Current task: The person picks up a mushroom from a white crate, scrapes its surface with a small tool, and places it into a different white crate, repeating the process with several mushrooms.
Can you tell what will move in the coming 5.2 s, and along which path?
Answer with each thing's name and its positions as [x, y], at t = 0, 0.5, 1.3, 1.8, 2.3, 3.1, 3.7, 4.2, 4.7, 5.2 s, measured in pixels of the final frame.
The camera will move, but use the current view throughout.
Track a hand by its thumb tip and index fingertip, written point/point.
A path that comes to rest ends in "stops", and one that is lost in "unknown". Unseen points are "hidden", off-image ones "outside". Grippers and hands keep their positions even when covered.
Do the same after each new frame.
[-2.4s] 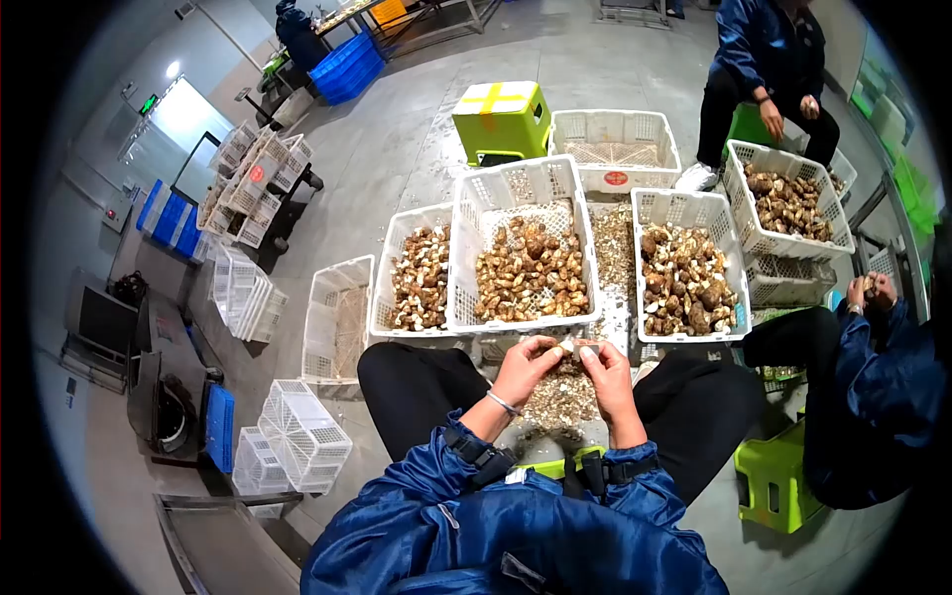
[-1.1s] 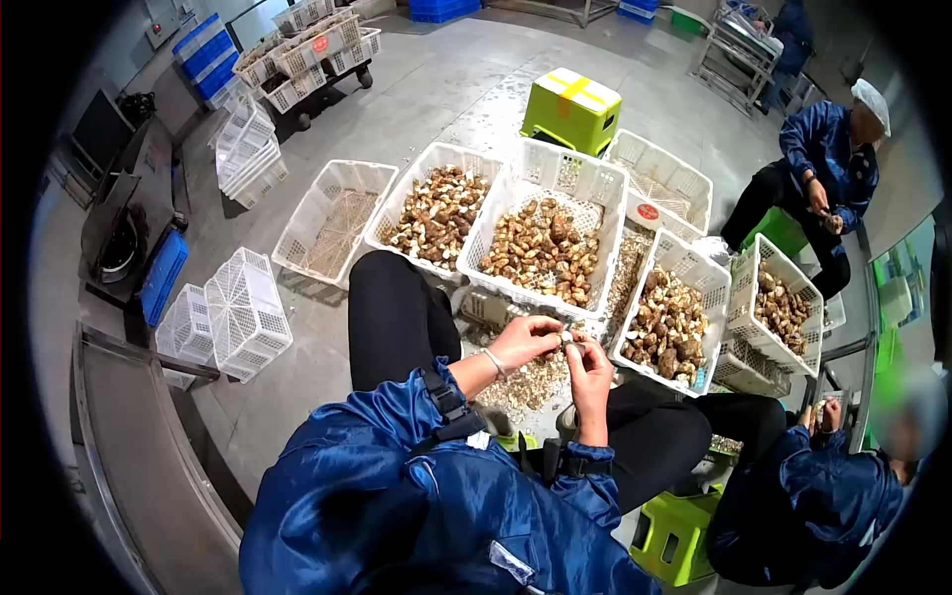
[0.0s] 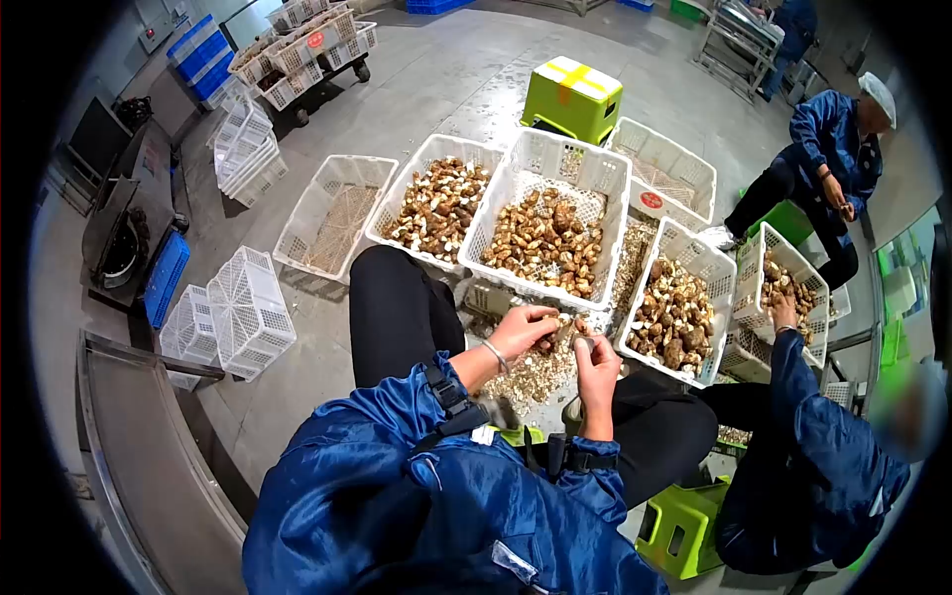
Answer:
small scraping blade: [585, 338] [569, 339] [563, 347] [583, 331] [587, 334] [577, 334] stops
right hand: [579, 341]/[580, 349] [558, 345]/[568, 351] [555, 354]/[561, 356] [577, 335]/[582, 324] [584, 337]/[581, 335] [577, 337]/[575, 339] [582, 337]/[579, 336] [579, 336]/[576, 339] stops

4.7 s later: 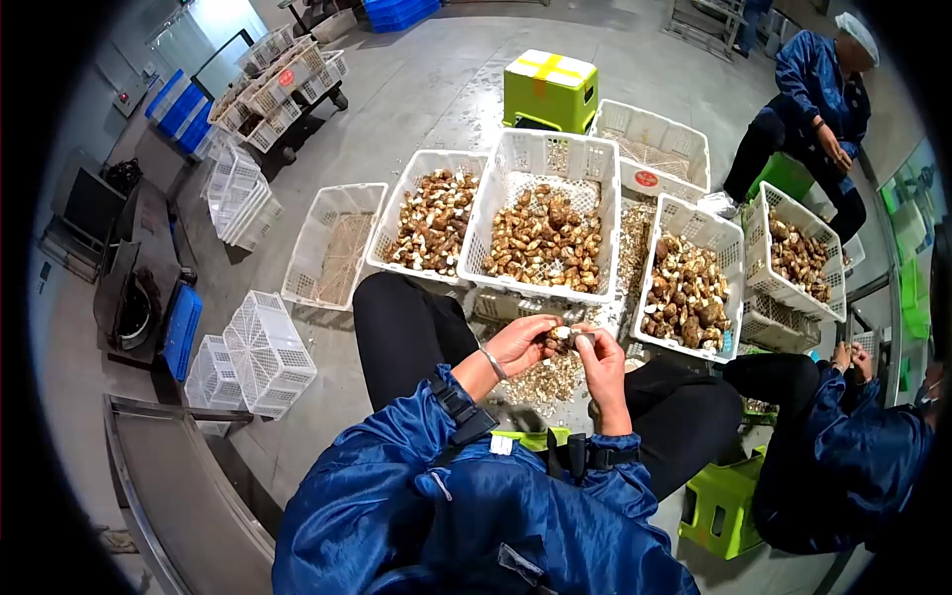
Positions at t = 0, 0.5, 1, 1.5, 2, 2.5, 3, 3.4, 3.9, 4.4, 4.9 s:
small scraping blade: [579, 333] [581, 335] [579, 337] [586, 335] [590, 324] [581, 298] [586, 299] [589, 300] [593, 310] [600, 318] [591, 320]
small brown and white mushroom: hidden hidden hidden hidden hidden hidden hidden [567, 255] [573, 303] stops
left hand: [553, 320]/[561, 322] [551, 325]/[560, 324] [555, 324]/[560, 322] [553, 329]/[556, 315] [445, 227]/[429, 211] [557, 260]/[557, 258] [563, 258]/[553, 255] [566, 260]/[569, 245] [565, 315]/[566, 295] [567, 324]/[569, 304] [566, 323]/[566, 299]
right hand: [581, 337]/[579, 341] [580, 341]/[580, 346] [581, 339]/[578, 341] [584, 337]/[585, 342] [586, 326]/[584, 331] [576, 300]/[575, 298] [583, 297]/[579, 295] [588, 300]/[584, 299] [591, 314]/[588, 309] [599, 321]/[593, 320] [591, 323]/[586, 323]

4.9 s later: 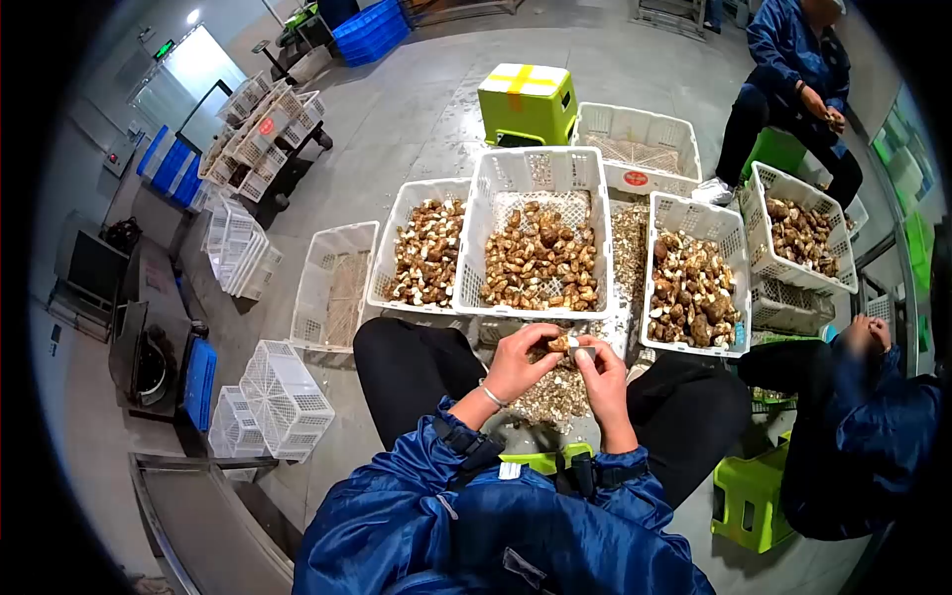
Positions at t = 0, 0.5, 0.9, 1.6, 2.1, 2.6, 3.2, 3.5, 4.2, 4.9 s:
small scraping blade: [583, 348] [584, 348] [585, 348] [576, 350] [609, 342] [603, 325] [612, 323] [595, 330] [600, 344] [597, 346]
small brown and white mushroom: [562, 342] [563, 343] [562, 348] [560, 349] [506, 317] hidden hidden hidden hidden hidden
small brown and white mushroom: hidden hidden hidden hidden hidden hidden [589, 282] [574, 328] [578, 340] [576, 344]
left hand: [557, 356]/[554, 331] [561, 356]/[559, 334] [557, 352]/[558, 342] [547, 340]/[563, 347] [493, 307]/[505, 312] [590, 292]/[584, 284] [584, 283]/[588, 274] [569, 332]/[567, 322] [569, 340]/[572, 336] [562, 339]/[568, 343]
right hand: [583, 352]/[579, 351] [585, 351]/[581, 350] [583, 351]/[581, 352] [581, 351]/[578, 357] [604, 340]/[601, 349] [601, 324]/[597, 331] [610, 322]/[607, 317] [591, 335]/[590, 334] [598, 348]/[597, 353] [593, 349]/[594, 350]

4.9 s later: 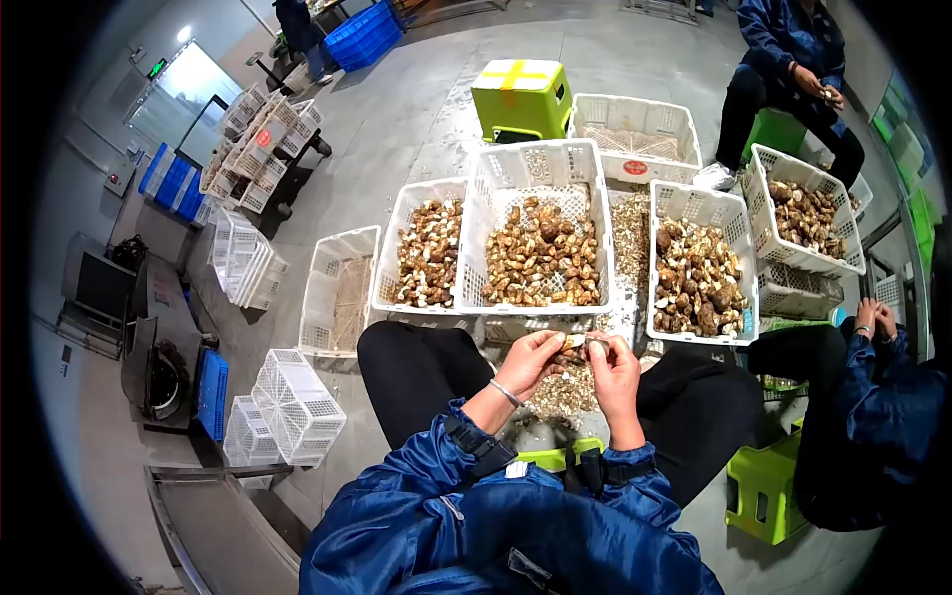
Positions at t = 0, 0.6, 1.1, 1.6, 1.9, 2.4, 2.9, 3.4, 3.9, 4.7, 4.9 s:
small scraping blade: [595, 342] [584, 346] [577, 350] [585, 345] [590, 344] [592, 343] [603, 335] [587, 329] [561, 346] [572, 334] [568, 339]
small brown and white mushroom: [574, 341] [569, 345] [568, 344] [564, 339] [566, 343] [568, 343] [557, 328] hidden hidden hidden hidden
left hand: [560, 336]/[566, 339] [556, 333]/[567, 347] [555, 334]/[566, 349] [563, 345]/[560, 335] [566, 354]/[558, 343] [565, 356]/[559, 349] [544, 325]/[548, 323] [490, 253]/[487, 245] [507, 268]/[498, 264] [543, 333]/[546, 319] [543, 345]/[540, 328]
right hand: [592, 345]/[593, 346] [585, 349]/[587, 353] [578, 352]/[585, 356] [585, 350]/[588, 356] [588, 349]/[591, 354] [590, 345]/[590, 351] [600, 333]/[597, 338] [584, 329]/[587, 338] [551, 343]/[559, 347] [571, 337]/[569, 340] [568, 344]/[569, 347]

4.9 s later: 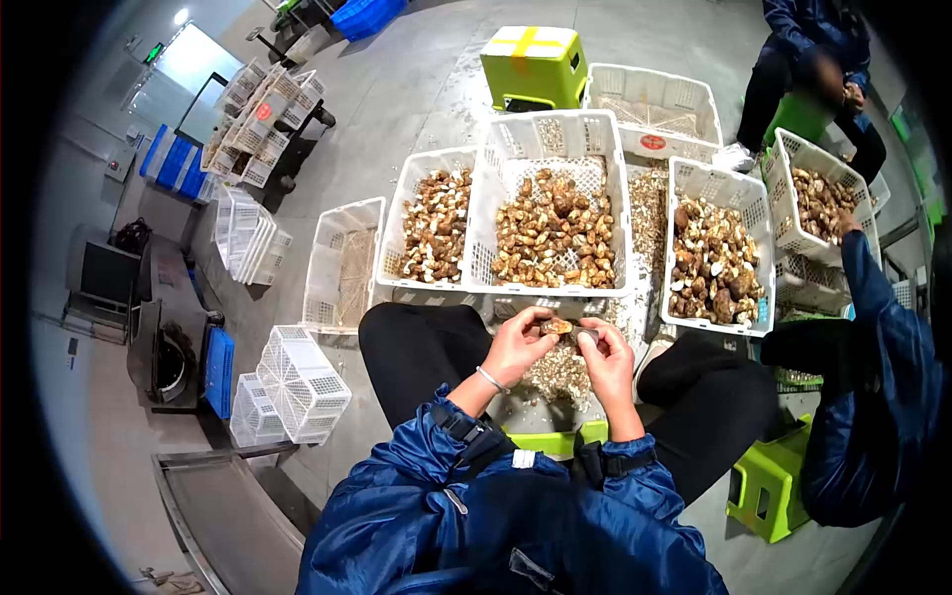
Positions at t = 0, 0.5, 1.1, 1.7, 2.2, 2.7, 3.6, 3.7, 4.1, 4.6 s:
small scraping blade: [585, 332] [587, 347] [594, 346] [584, 346] [592, 343] [590, 344] [591, 343] [586, 343] [577, 350] [607, 334]
small brown and white mushroom: [556, 326] [562, 342] [567, 343] [566, 337] [566, 342] [562, 347] [569, 346] [567, 346] [562, 348] [541, 335]
left hand: [557, 337]/[554, 318] [557, 345]/[558, 336] [557, 338]/[561, 334] [557, 336]/[560, 336] [553, 338]/[560, 340] [551, 336]/[559, 342] [559, 341]/[562, 341] [562, 349]/[563, 344] [552, 345]/[555, 347] [527, 327]/[538, 327]
right hand: [584, 337]/[585, 340] [587, 351]/[585, 342] [589, 348]/[586, 344] [583, 352]/[584, 355] [591, 347]/[586, 343] [588, 346]/[591, 357] [591, 345]/[597, 355] [587, 346]/[594, 357] [579, 352]/[577, 349] [604, 337]/[605, 347]

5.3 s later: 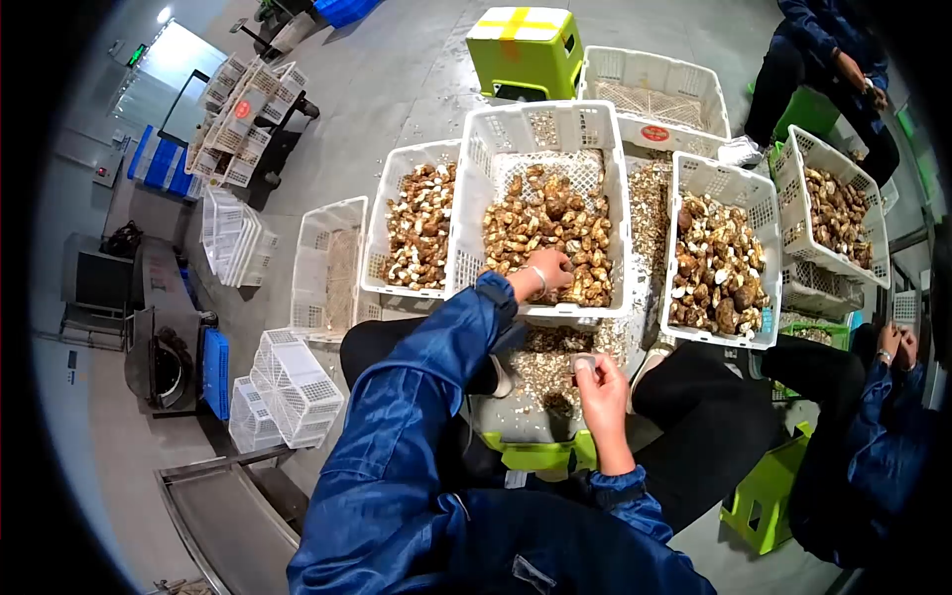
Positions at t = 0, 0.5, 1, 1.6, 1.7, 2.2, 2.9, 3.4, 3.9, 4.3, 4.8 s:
small scraping blade: [585, 360] [588, 354] [595, 363] [584, 393] [589, 392] [588, 397] [583, 399] [587, 399] [586, 397] [576, 403] [584, 398]
small brown and white mushroom: hidden hidden [567, 333] [561, 400] [565, 404] [558, 412] [562, 412] [560, 398] stops
left hand: [570, 279]/[567, 275] [587, 277]/[572, 266] [557, 347]/[559, 330] [537, 416]/[551, 411] [539, 421]/[553, 417] [532, 433]/[546, 428] [542, 423]/[550, 419] [548, 414]/[544, 399] [545, 407]/[545, 393] [542, 401]/[546, 387] [535, 393]/[548, 390]
right hand: [580, 364]/[579, 370] [583, 355]/[580, 356] [590, 367]/[592, 364] [582, 396]/[583, 400] stops

